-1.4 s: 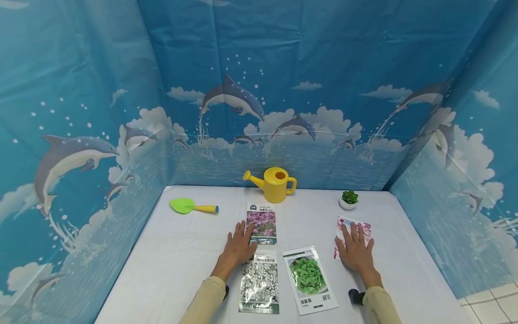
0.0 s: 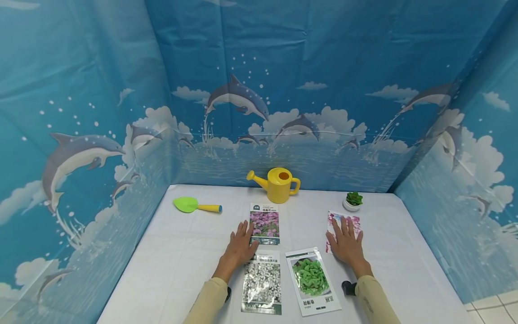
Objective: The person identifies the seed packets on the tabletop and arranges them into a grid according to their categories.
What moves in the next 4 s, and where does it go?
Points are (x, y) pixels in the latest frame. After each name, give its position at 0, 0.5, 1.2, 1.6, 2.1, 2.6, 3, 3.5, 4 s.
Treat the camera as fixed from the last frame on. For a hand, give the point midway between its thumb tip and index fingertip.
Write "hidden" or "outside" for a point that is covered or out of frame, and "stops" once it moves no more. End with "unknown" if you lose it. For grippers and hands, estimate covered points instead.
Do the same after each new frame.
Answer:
pink blossom seed packet: (343, 234) (338, 230) (328, 226) (321, 225) (314, 225) (307, 225) (303, 225) stops
right hand: (338, 227) (333, 225) (324, 220) (317, 219) (309, 219) (302, 219) (298, 220) stops

